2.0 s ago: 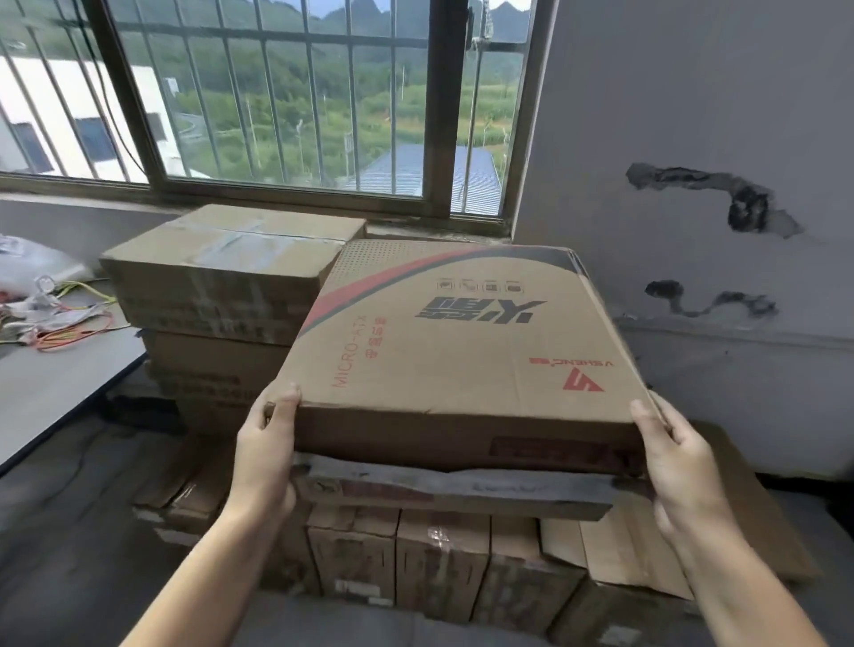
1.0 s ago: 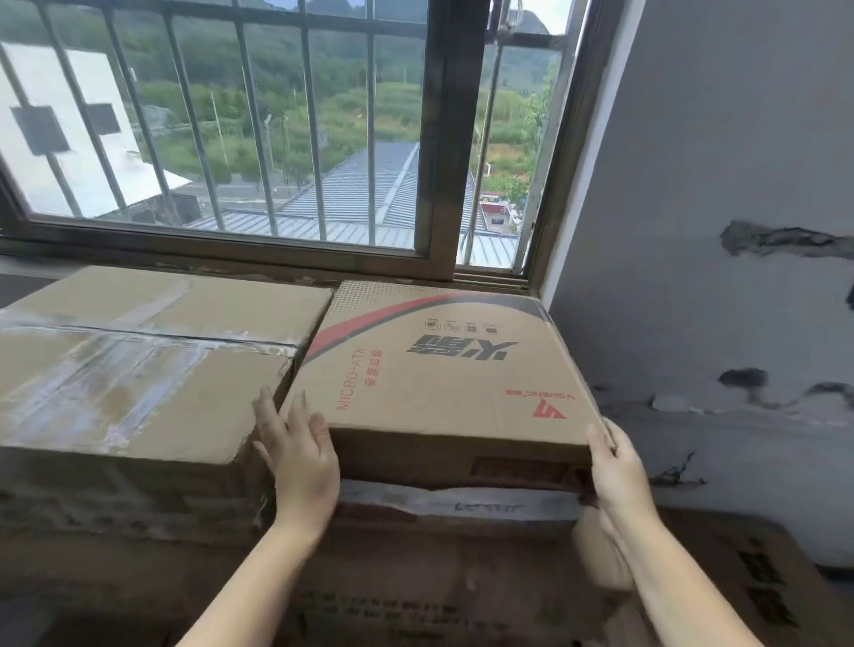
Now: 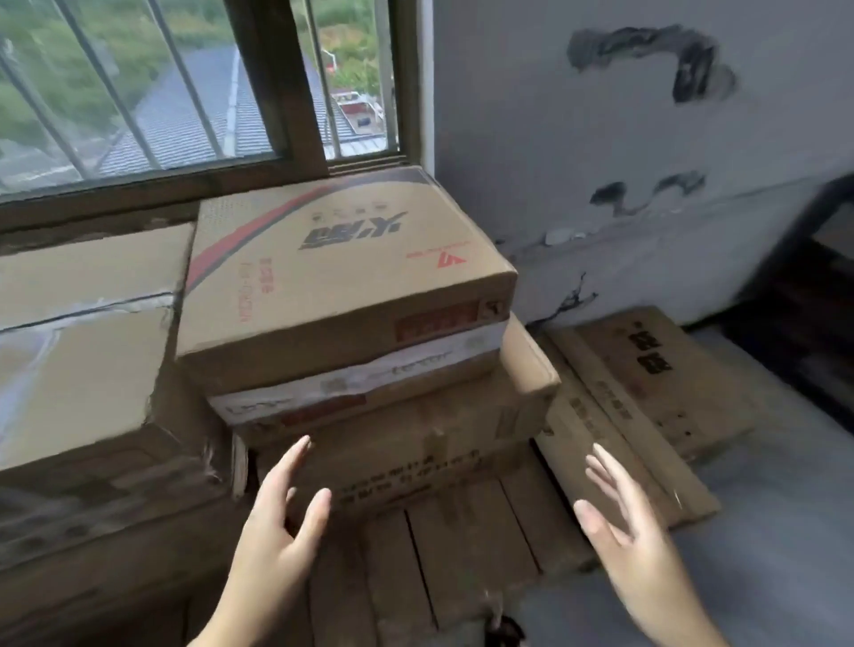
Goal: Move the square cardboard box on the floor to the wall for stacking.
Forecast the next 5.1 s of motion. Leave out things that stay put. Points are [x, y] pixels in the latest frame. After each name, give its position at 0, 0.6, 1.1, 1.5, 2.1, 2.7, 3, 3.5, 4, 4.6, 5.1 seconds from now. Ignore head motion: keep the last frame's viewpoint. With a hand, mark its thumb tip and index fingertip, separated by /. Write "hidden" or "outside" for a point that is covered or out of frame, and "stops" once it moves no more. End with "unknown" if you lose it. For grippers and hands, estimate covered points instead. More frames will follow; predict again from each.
left hand: [330, 502]/[318, 437] outside unknown
right hand: [575, 506]/[586, 444] outside unknown

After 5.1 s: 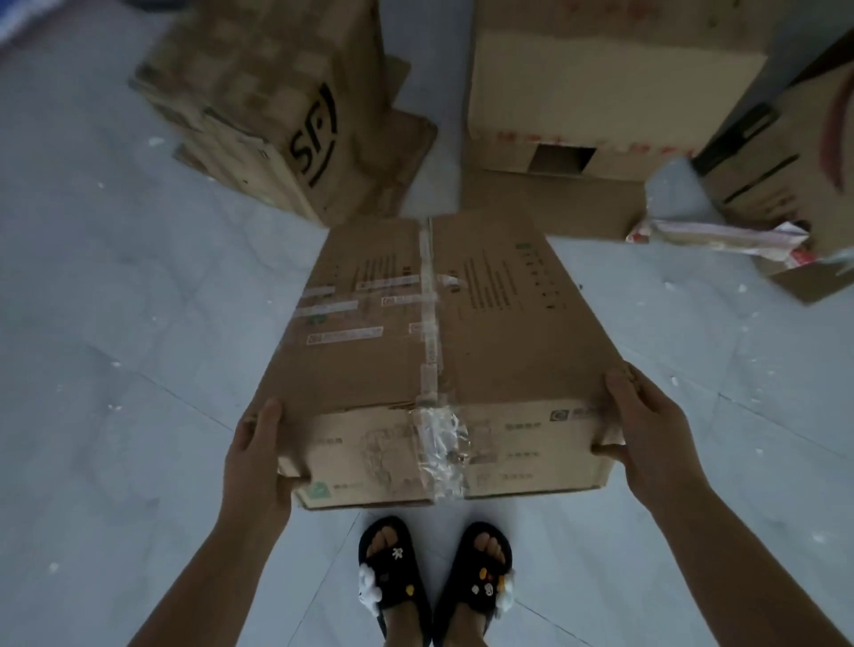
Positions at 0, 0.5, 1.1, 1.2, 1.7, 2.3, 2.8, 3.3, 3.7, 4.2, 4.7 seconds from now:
flat cardboard box with white tape strips: [434, 354] [470, 544] hidden hidden hidden hidden hidden hidden hidden hidden hidden

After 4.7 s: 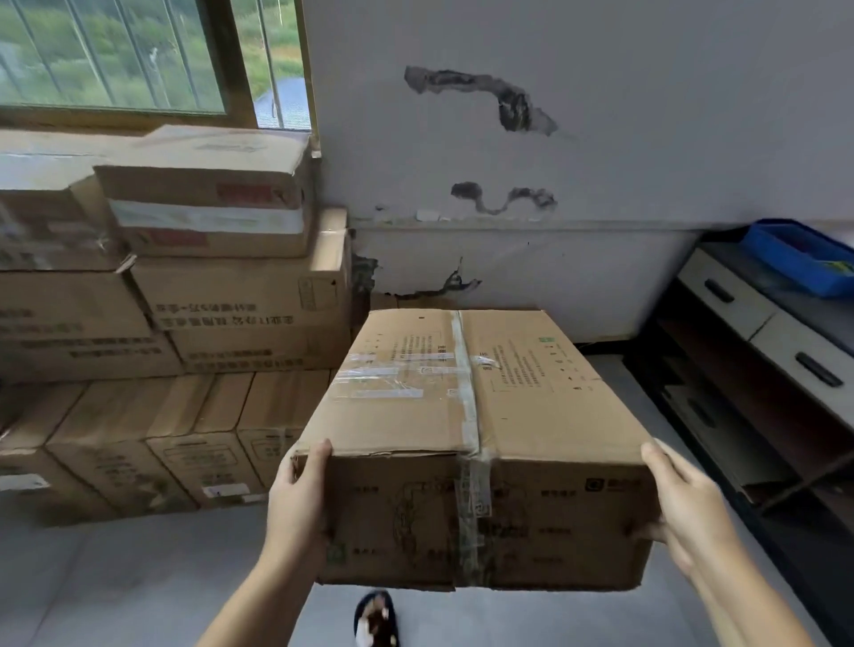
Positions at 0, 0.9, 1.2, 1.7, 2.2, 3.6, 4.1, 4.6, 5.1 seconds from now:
flat cardboard box with white tape strips: [470, 434] [414, 320] [411, 300] [411, 301] [411, 301] hidden hidden hidden hidden
left hand: [322, 436]/[328, 434] [354, 352]/[338, 365] [356, 338]/[358, 334] [370, 307]/[363, 303] [391, 307]/[402, 287] unknown
right hand: [646, 439]/[649, 432] [484, 344]/[490, 342] [477, 327]/[482, 321] [476, 308]/[480, 299] [462, 324]/[477, 317] unknown

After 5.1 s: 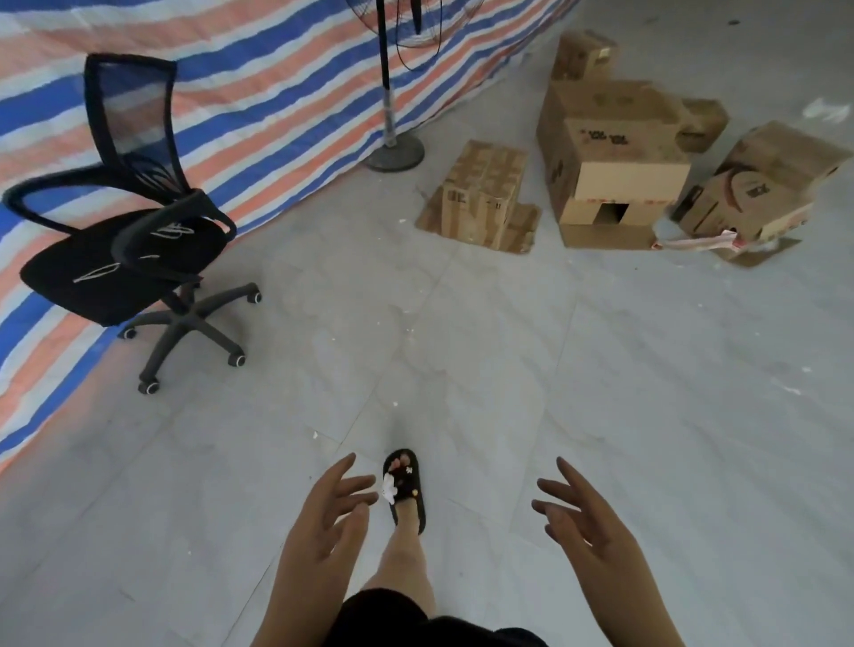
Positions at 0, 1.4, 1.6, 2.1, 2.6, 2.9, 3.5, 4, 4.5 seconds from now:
checkered cardboard box: [480, 195] [480, 195] [480, 195] [480, 195] [485, 191] [484, 172] [448, 93] [383, 76] [389, 134]
left hand: [367, 506]/[364, 463] [479, 87]/[482, 68] [470, 54]/[472, 38] [462, 90]/[461, 91] [451, 183]/[445, 187] [453, 155]/[452, 157] [421, 52]/[418, 61] [393, 39]/[392, 47] [454, 96]/[455, 99]
right hand: [543, 513]/[550, 462] [560, 93]/[566, 75] [542, 72]/[549, 55] [520, 112]/[525, 109] [504, 193]/[507, 197] [511, 165]/[513, 169] [497, 57]/[495, 61] [437, 17]/[429, 26] [401, 56]/[383, 67]

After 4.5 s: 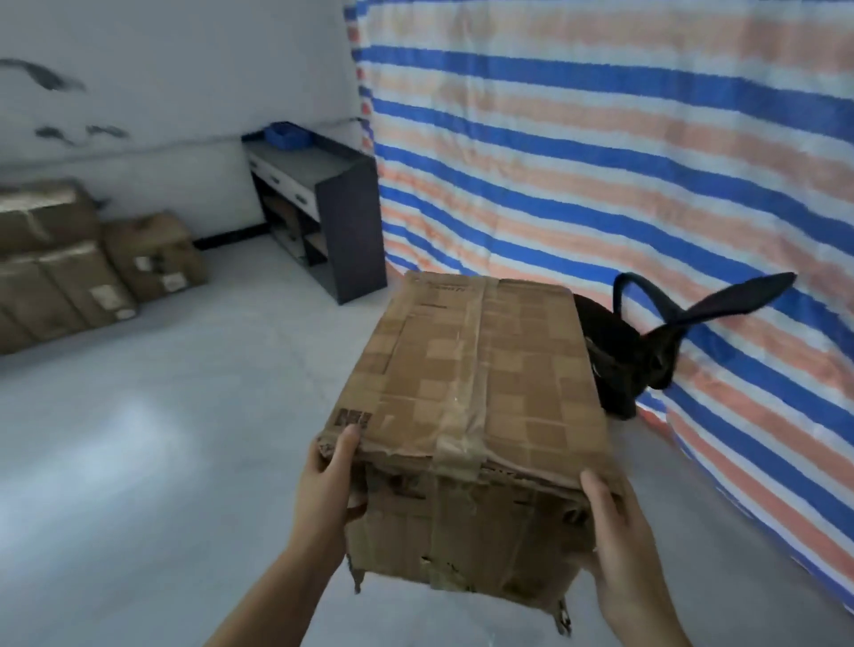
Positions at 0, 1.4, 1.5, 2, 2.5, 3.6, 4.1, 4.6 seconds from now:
checkered cardboard box: [467, 434] [161, 228] [158, 220] [135, 172] [141, 138] [111, 146] [106, 157] [107, 156]
left hand: [353, 423]/[357, 430] [82, 236]/[87, 242] [84, 226]/[88, 233] [74, 168]/[78, 173] [96, 134]/[98, 138] [78, 151]/[82, 153] [73, 159]/[73, 166] [69, 158]/[64, 164]
right hand: [585, 460]/[593, 447] [214, 206]/[212, 203] [207, 199]/[206, 195] [176, 159]/[180, 158] [174, 125]/[179, 124] [132, 133]/[137, 132] [131, 154]/[135, 154] [134, 154]/[140, 154]

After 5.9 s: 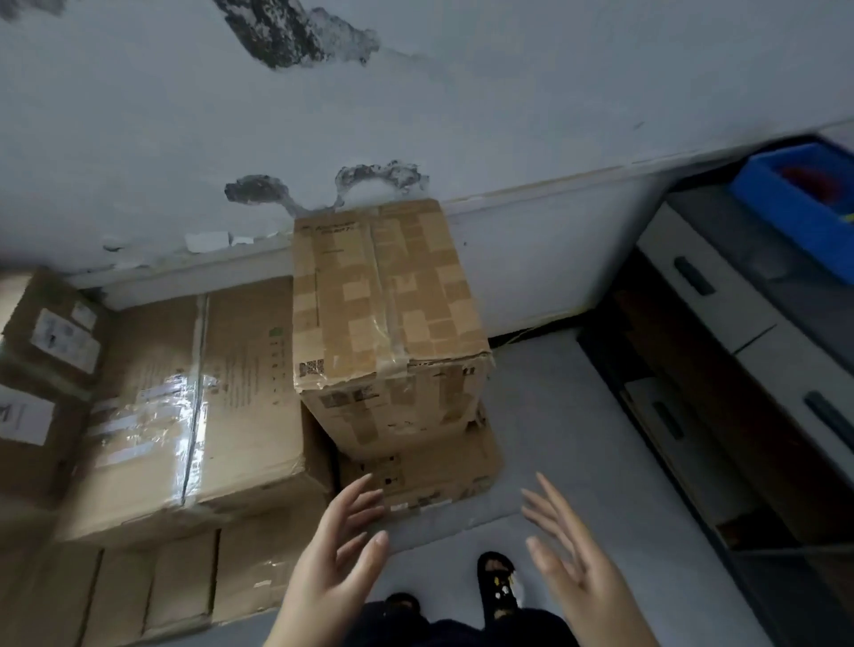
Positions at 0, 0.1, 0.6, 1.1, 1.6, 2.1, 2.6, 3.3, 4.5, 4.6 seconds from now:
left hand: [405, 552]/[383, 477] [370, 546]/[370, 482] outside unknown
right hand: [532, 547]/[533, 469] [520, 594]/[529, 499] outside unknown

